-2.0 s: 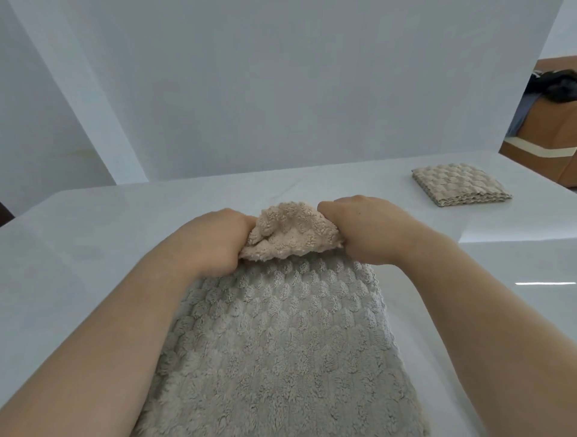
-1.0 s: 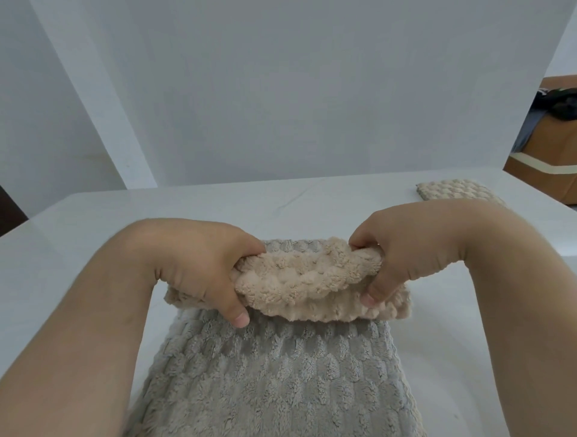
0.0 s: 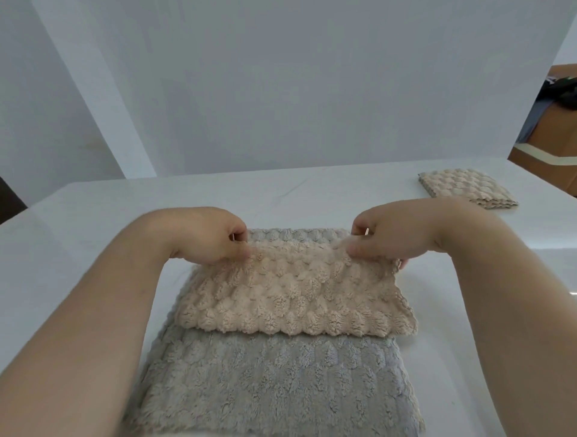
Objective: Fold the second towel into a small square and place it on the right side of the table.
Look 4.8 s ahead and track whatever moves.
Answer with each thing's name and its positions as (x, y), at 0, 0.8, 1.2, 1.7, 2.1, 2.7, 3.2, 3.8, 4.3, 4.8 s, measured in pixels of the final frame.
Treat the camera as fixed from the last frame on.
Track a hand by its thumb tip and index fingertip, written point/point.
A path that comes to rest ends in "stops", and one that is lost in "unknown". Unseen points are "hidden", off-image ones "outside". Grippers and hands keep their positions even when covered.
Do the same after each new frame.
peach-beige textured towel: (296, 290) (299, 283) (299, 285) (299, 285) (300, 257) (307, 208) (307, 213) (302, 206) (300, 205) (299, 194)
left hand: (254, 249)/(237, 255) (240, 242)/(243, 241) (243, 246)/(246, 243) (242, 239)/(241, 234) (237, 197)/(234, 198) (230, 186)/(225, 183) (228, 196)/(239, 170) (230, 177)/(216, 181) (225, 170)/(220, 176) (223, 192)/(224, 180)
right hand: (341, 247)/(359, 255) (376, 258)/(359, 251) (370, 262)/(362, 253) (369, 272)/(365, 256) (367, 227)/(387, 227) (372, 170)/(390, 176) (375, 172)/(388, 175) (381, 168)/(385, 177) (374, 163)/(388, 171) (371, 180)/(377, 165)

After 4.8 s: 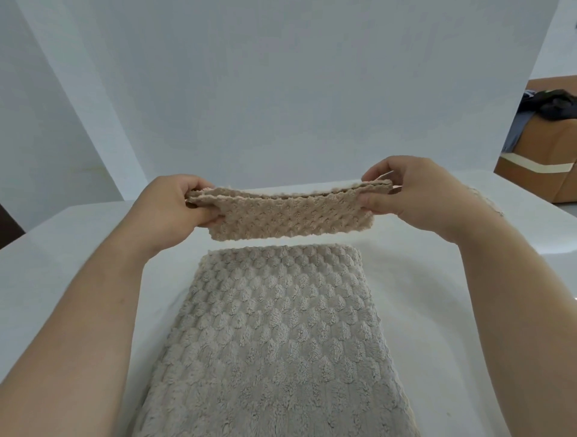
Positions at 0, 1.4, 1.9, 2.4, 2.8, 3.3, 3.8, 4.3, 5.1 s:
peach-beige textured towel: (291, 214) (287, 303) (285, 299) (285, 299) (288, 301) (286, 303) (289, 289) (270, 253) (277, 254)
left hand: (219, 214)/(219, 202) (220, 354)/(202, 353) (273, 276)/(269, 253) (255, 283)/(233, 260) (210, 285)/(212, 293) (231, 281)/(223, 279) (226, 245)/(217, 230) (233, 189)/(210, 179) (266, 194)/(253, 183)
right hand: (358, 199)/(364, 185) (369, 322)/(376, 322) (290, 283)/(290, 256) (316, 280)/(331, 253) (349, 274)/(356, 288) (356, 267)/(368, 279) (350, 247)/(350, 238) (322, 231)/(318, 227) (281, 213)/(292, 213)

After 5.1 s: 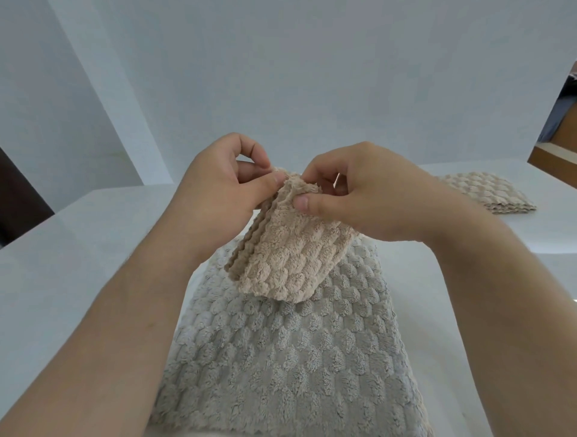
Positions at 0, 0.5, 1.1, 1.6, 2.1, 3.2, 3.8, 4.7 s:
peach-beige textured towel: (290, 241) (289, 246) (304, 241) (296, 217) (289, 221) (237, 181) (247, 185) (279, 189)
left hand: (281, 179)/(267, 168) (276, 166)/(271, 161) (306, 166)/(288, 152) (286, 148)/(275, 172) (273, 143)/(259, 174) (189, 148)/(212, 161) (199, 157)/(224, 164) (222, 173)/(247, 181)
right hand: (295, 199)/(306, 199) (290, 195)/(303, 174) (298, 176)/(317, 175) (316, 148)/(327, 167) (311, 176)/(323, 174) (254, 210)/(276, 165) (296, 203)/(296, 159) (316, 191)/(320, 171)

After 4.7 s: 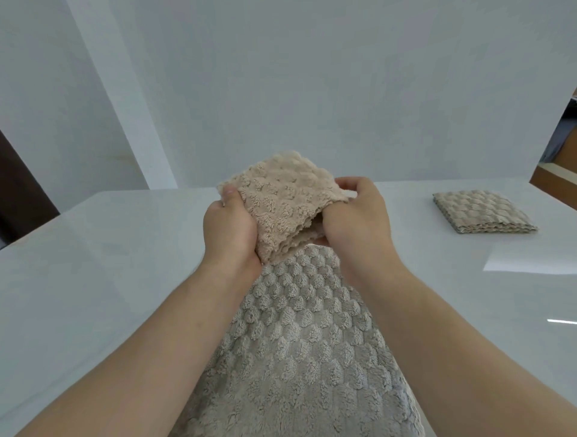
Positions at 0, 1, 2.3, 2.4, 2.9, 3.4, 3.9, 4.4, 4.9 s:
peach-beige textured towel: (284, 200) (274, 193) (269, 201) (272, 200) (303, 225) (320, 243) (465, 294) (560, 349) outside
left hand: (230, 183)/(253, 191) (208, 169)/(230, 190) (211, 162)/(233, 183) (213, 155)/(233, 178) (258, 175)/(262, 202) (281, 201)/(286, 226) (465, 261)/(423, 231) outside/(576, 315) outside
right hand: (321, 204)/(325, 185) (328, 214)/(316, 193) (302, 240)/(282, 224) (307, 248)/(277, 221) (337, 180)/(320, 215) (363, 197)/(358, 217) (531, 246)/(526, 265) outside outside

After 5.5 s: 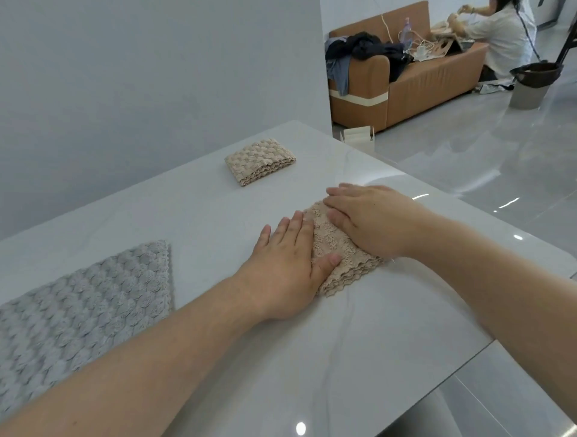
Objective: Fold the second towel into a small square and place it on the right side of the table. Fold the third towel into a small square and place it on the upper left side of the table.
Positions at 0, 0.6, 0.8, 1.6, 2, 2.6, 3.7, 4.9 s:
grey textured towel: (86, 320) (86, 320) (86, 320) (86, 320) (86, 320) outside outside outside
left hand: (335, 254)/(310, 215) (323, 247)/(288, 202) (264, 239)/(255, 206) (3, 332)/(16, 322) outside (2, 342)/outside outside (13, 380)/(28, 358)
right hand: (331, 208)/(327, 201) (339, 196)/(329, 182) (319, 171)/(329, 187) (110, 251)/(113, 259) (140, 257)/(148, 246) (137, 269)/(148, 257) (94, 288)/(87, 289) (29, 356)/(81, 322)

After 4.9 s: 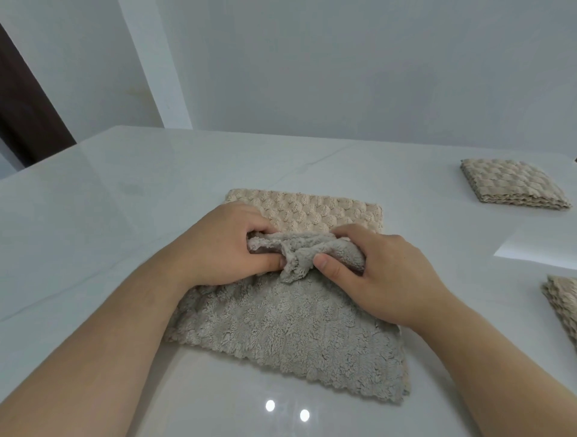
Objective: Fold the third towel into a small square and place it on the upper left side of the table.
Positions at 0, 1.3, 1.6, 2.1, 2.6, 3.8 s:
grey textured towel: (290, 293) (296, 257) (301, 248) (301, 233) (284, 231) (286, 229)
left hand: (290, 262)/(279, 244) (290, 262)/(290, 244) (282, 267)/(284, 214) (263, 220)/(254, 188) (236, 222)/(235, 174) (219, 196)/(229, 175)
right hand: (320, 256)/(331, 245) (356, 233)/(366, 218) (366, 235)/(371, 212) (354, 231)/(366, 211) (358, 239)/(334, 227) (359, 208)/(356, 201)

